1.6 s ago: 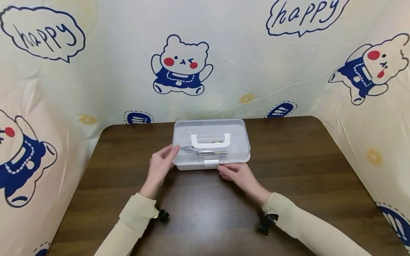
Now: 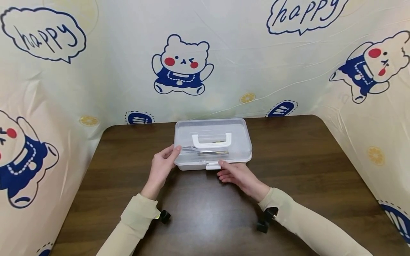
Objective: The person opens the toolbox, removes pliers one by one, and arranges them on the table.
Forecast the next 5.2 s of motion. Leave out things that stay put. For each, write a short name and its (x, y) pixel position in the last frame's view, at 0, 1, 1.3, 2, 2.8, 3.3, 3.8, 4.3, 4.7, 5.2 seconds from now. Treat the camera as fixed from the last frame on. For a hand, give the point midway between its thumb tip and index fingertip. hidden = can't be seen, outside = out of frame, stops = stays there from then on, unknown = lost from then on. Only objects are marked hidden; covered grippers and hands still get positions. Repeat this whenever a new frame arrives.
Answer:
left hand: (171, 145) (171, 147) (170, 152) (171, 155) (168, 144) (166, 132) (165, 124) (168, 126) (170, 128) (170, 129)
right hand: (213, 168) (218, 174) (239, 172) (242, 151) (246, 141) (248, 129) (249, 120) (250, 115) (245, 115) (239, 118)

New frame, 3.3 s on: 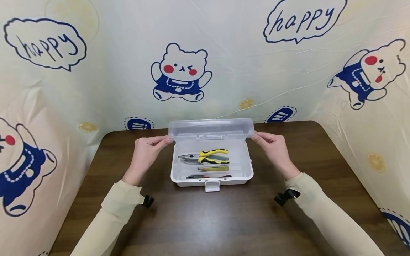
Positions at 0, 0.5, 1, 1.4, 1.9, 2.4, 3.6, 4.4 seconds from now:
left hand: (165, 138) (164, 130) (167, 132) (169, 133) (169, 135) (172, 141) (169, 147) (168, 170)
right hand: (247, 135) (247, 126) (249, 120) (243, 121) (238, 124) (236, 130) (237, 137) (245, 138)

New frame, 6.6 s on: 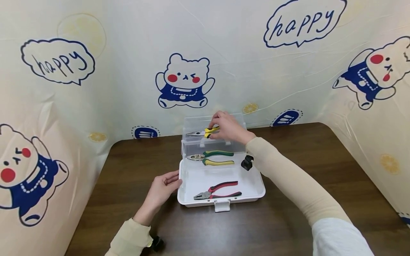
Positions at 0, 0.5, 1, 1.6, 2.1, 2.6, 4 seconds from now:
yellow and black needle-nose pliers: (209, 133) (214, 128) (237, 127) (270, 130) (292, 138) (309, 145) (320, 151)
right hand: (203, 134) (210, 129) (233, 129) (267, 132) (288, 141) (306, 147) (319, 152)

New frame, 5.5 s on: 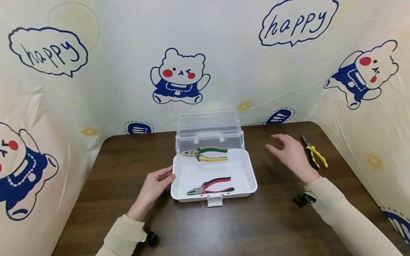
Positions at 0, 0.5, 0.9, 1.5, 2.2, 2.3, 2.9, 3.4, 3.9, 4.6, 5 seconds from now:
green and yellow combination pliers: (204, 154) (204, 154) (204, 154) (203, 154) (203, 154) (203, 154) (206, 152) (216, 149) (235, 147) (266, 147) (276, 149)
right hand: (264, 142) (243, 144) (224, 148) (204, 153) (198, 155) (198, 155) (202, 154) (212, 151) (232, 148) (262, 150) (272, 150)

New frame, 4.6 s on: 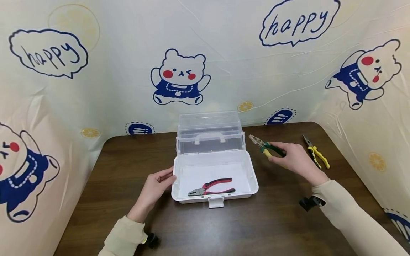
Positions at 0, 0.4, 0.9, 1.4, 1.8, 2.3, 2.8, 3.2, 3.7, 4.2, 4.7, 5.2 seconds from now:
green and yellow combination pliers: (267, 148) (277, 150) (287, 149) stops
right hand: (263, 151) (274, 151) (283, 150) (283, 150) (284, 151) (282, 148) (268, 150) (252, 156) (228, 168) (209, 184) (206, 189) (209, 187)

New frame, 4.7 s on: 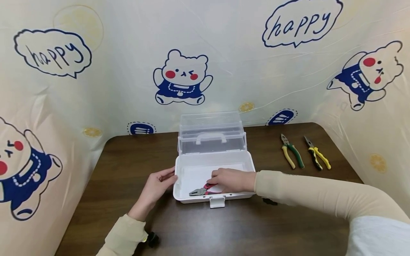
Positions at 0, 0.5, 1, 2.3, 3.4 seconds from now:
red and black combination pliers: (210, 189) (212, 186) (217, 181) (272, 157) (266, 151)
right hand: (207, 189) (210, 187) (217, 185) (268, 161) (261, 161)

